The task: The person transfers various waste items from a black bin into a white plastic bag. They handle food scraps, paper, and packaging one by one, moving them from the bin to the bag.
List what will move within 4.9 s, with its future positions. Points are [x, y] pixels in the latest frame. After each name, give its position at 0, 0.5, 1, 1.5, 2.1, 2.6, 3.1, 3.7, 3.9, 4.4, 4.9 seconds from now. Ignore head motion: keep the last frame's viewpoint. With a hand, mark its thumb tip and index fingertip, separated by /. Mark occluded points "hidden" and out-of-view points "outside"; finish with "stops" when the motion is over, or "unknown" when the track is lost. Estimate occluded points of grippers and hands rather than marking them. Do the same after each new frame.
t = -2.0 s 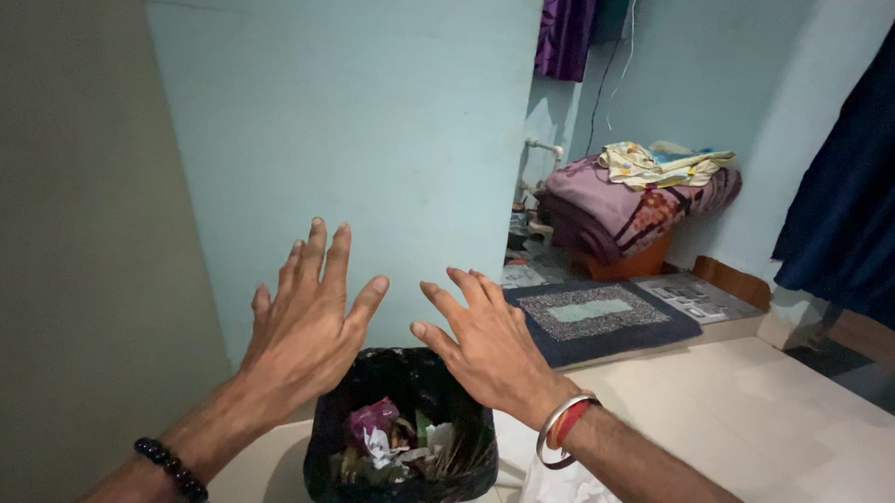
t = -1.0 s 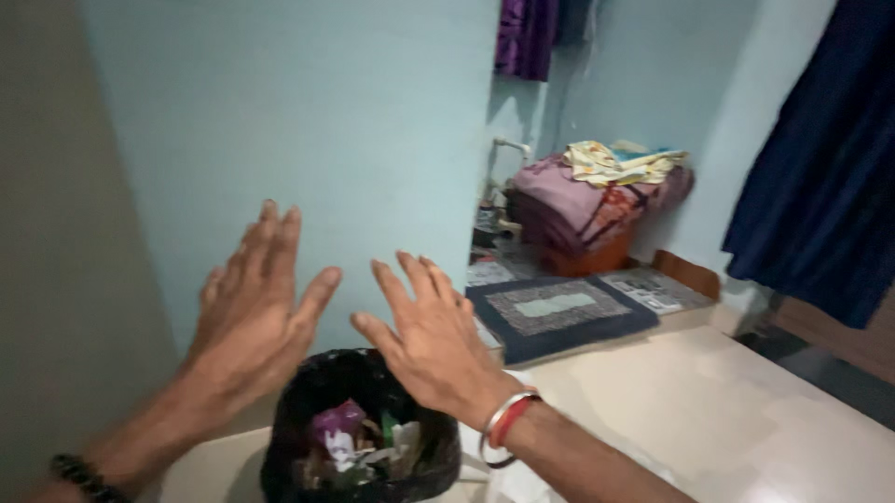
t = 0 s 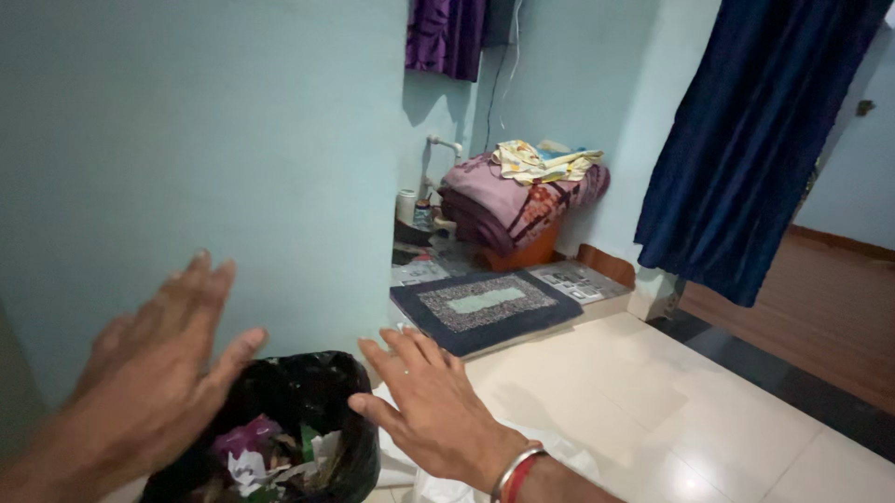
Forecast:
white plastic bag: [454, 475] [454, 475] [454, 475] [461, 491] [472, 477] [446, 428] [410, 411] [453, 427] [470, 451] [504, 463] [487, 478]
left hand: [259, 336]/[223, 264] [430, 482]/[445, 414] outside/[484, 496] [429, 424]/[428, 407] [481, 429]/[480, 365] [405, 353]/[381, 358] [343, 322]/[340, 310] [365, 373]/[367, 378] [380, 371]/[386, 378] [453, 425]/[451, 415] [427, 436]/[411, 422]
right hand: [359, 404]/[367, 343] [479, 464]/[493, 413] outside/[523, 480] [509, 474]/[524, 436] [521, 398]/[515, 384] [558, 374]/[554, 371] [556, 406]/[563, 379] [577, 396]/[568, 379] [627, 413]/[613, 397] [604, 400]/[599, 384] outside

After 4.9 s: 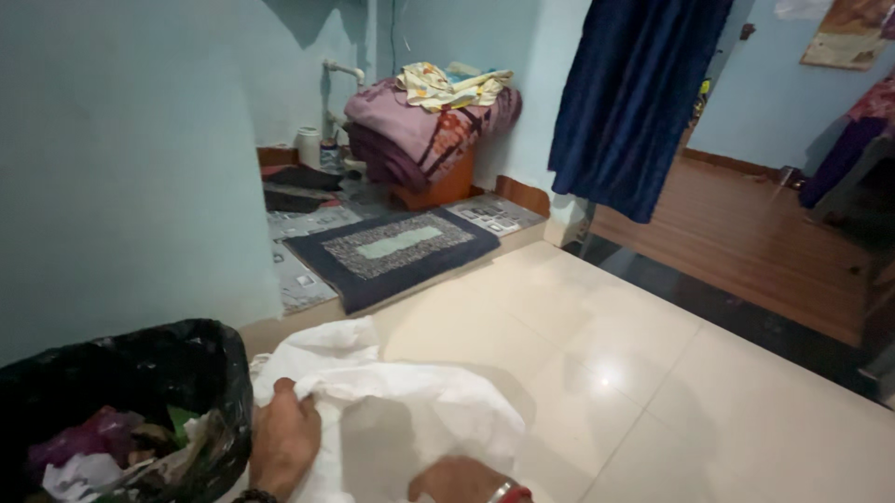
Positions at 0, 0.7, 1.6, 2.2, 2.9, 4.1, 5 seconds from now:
white plastic bag: [392, 426] [357, 430] [365, 425] stops
crumpled white paper: [81, 476] [81, 476] [81, 476] [81, 476] [81, 476] [44, 389] [403, 439]
left hand: [313, 398]/[294, 384] [302, 475]/[325, 431] [342, 390]/[337, 350] [120, 369]/[141, 349] outside [1, 413]/[6, 392] [312, 430]/[305, 404]
right hand: [425, 501]/[409, 495] [467, 466]/[437, 377] [372, 440]/[370, 407] [235, 394]/[235, 376] outside [70, 428]/[125, 334] [424, 450]/[422, 431]

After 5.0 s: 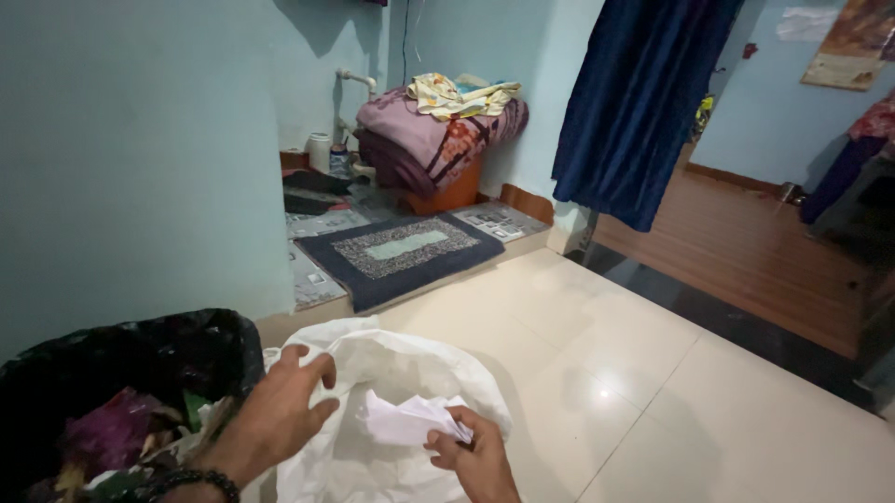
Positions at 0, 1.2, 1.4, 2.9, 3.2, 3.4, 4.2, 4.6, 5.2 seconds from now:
crumpled white paper: [413, 421] [367, 431] [358, 433] stops
bunch of thin brown stems: hidden hidden hidden [165, 380] [129, 375] [121, 365] [122, 363] [102, 354] [100, 365]
left hand: [331, 406]/[325, 381] [134, 333]/[123, 321] [103, 367]/[94, 357] [175, 398]/[156, 412] [110, 395]/[115, 391] [84, 383]/[88, 384] [97, 366]/[116, 300] [81, 380]/[97, 353] [77, 362]/[72, 396]
right hand: [432, 431]/[430, 414] [205, 332]/[207, 291] [180, 361]/[178, 328] [163, 375]/[155, 339] [151, 374]/[142, 371] [156, 366]/[148, 367] [131, 366]/[119, 360] [106, 352]/[85, 353] [114, 358]/[107, 348]

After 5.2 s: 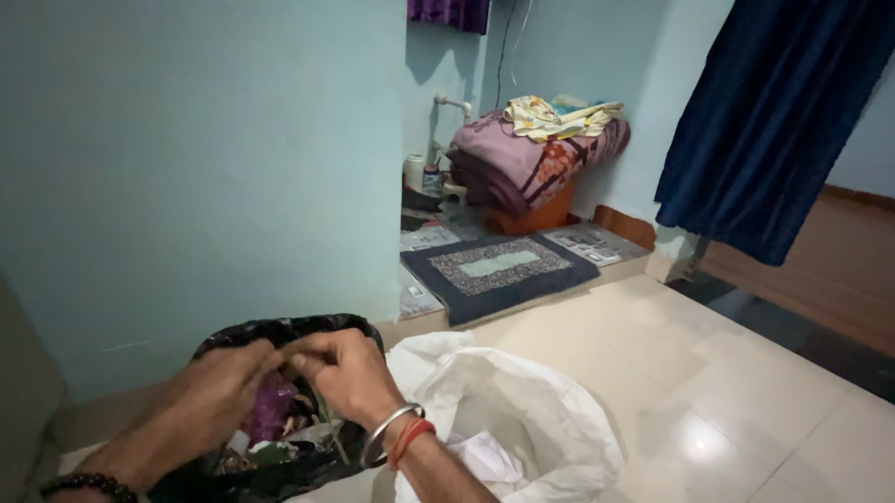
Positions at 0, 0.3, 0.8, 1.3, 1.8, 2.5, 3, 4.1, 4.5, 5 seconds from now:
bunch of thin brown stems: [284, 362] [302, 369] [296, 369] [339, 330] [448, 349] [487, 411] [483, 405] stops
green wrapper: [325, 398] [325, 398] [325, 398] [325, 398] [325, 398] [325, 398] [325, 398] hidden hidden [277, 414]
left hand: [272, 358]/[265, 385] [302, 386]/[296, 393] [298, 371]/[283, 390] [331, 328]/[338, 327] [448, 343]/[465, 354] [440, 385]/[449, 359] [428, 385]/[435, 364] [271, 364]/[269, 350] [272, 420]/[270, 408] [265, 390]/[264, 383]
right hand: [302, 358]/[294, 349] [311, 353]/[306, 348] [325, 375]/[317, 369] [355, 331]/[352, 329] [460, 364]/[455, 359] [508, 426]/[507, 405] [490, 454]/[481, 430] [290, 406]/[291, 376] [288, 417]/[287, 404] [300, 375]/[282, 363]

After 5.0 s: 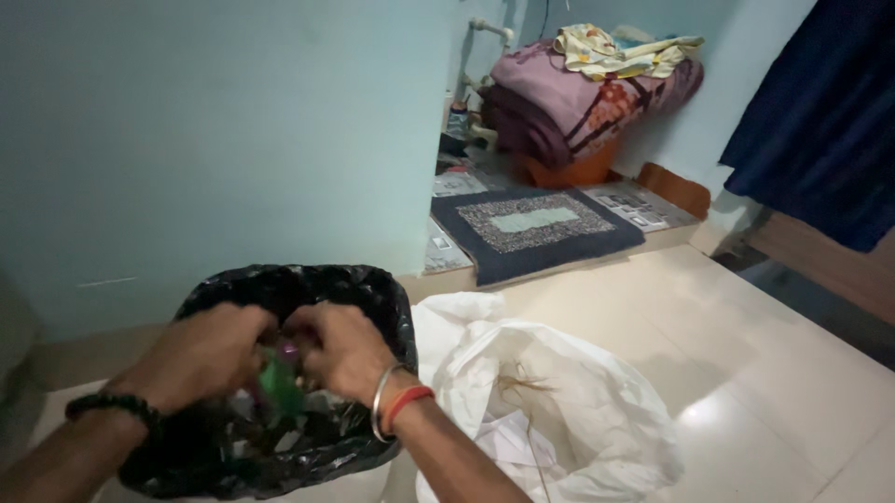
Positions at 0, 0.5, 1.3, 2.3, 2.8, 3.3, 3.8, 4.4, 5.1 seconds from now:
green wrapper: [278, 384] [300, 315] [570, 430] hidden hidden hidden hidden hidden hidden
crumpled dirty newspaper: [322, 405] [322, 405] [322, 405] [322, 405] [322, 405] [322, 405] [330, 375] [325, 400] [331, 358]
left hand: [263, 359]/[262, 347] [285, 293]/[282, 280] [552, 433]/[536, 385] [263, 363]/[263, 340] [255, 389]/[267, 383] [256, 397]/[265, 388] [295, 384]/[279, 359] [281, 403]/[287, 383] [317, 391]/[309, 344]
right hand: [306, 348]/[284, 329] [320, 334]/[322, 306] [587, 440]/[598, 421] [295, 386]/[279, 373] [306, 412]/[290, 408] [331, 395]/[330, 383] [324, 351]/[335, 331] [353, 403]/[347, 383] [329, 341]/[322, 323]

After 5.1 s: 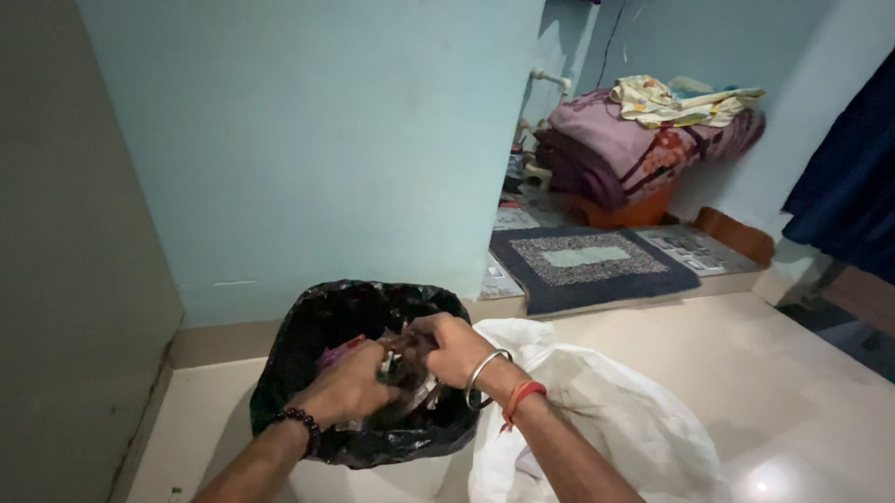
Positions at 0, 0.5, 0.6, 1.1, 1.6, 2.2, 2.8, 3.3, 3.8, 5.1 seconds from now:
crumpled dirty newspaper: [406, 372] [389, 372] [385, 366] [371, 362] [369, 350] [371, 340] [358, 327] [396, 336] [400, 332] [414, 322]
left hand: [407, 393]/[398, 354] [368, 355]/[371, 344] [360, 354]/[365, 343] [338, 346]/[355, 341] [335, 322]/[358, 309] [343, 340]/[330, 318] [322, 310]/[340, 320] [384, 411]/[370, 324] [382, 377]/[375, 319] [388, 341]/[387, 290]
right hand: [418, 351]/[411, 336] [435, 344]/[423, 328] [420, 342]/[421, 325] [379, 365]/[418, 315] [380, 351]/[411, 315] [395, 338]/[408, 322] [392, 384]/[389, 328] [431, 334]/[438, 306] [436, 326]/[428, 324] [435, 320]/[446, 297]

